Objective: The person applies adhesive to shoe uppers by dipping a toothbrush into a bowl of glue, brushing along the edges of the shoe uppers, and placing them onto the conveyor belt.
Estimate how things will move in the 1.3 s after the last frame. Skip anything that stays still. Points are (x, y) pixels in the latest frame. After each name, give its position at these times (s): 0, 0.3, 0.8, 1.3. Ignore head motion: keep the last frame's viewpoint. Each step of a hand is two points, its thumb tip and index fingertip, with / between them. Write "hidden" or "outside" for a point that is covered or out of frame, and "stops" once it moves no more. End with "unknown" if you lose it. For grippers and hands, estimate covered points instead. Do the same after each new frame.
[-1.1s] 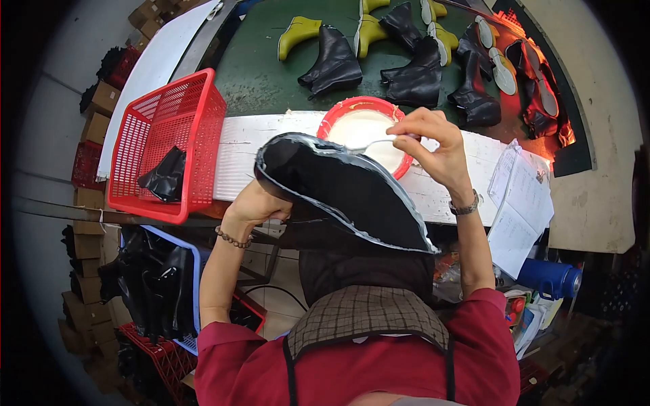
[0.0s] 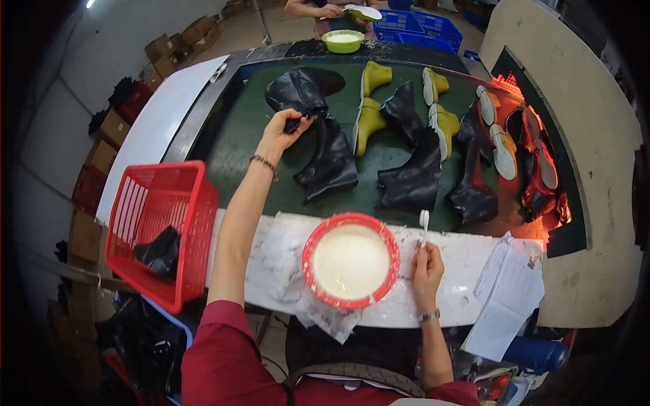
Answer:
black leather boot upper: (302, 91) (316, 81) (312, 90) (312, 90)
white toothbrush: (424, 231) (425, 232) (416, 237) (425, 269)
left hand: (298, 114)/(299, 115) (324, 102)/(322, 98) (250, 273)/(256, 264) (253, 284)/(257, 283)
right hand: (420, 250)/(417, 247) (419, 249)/(415, 246) (418, 248)/(409, 250) (431, 267)/(423, 266)

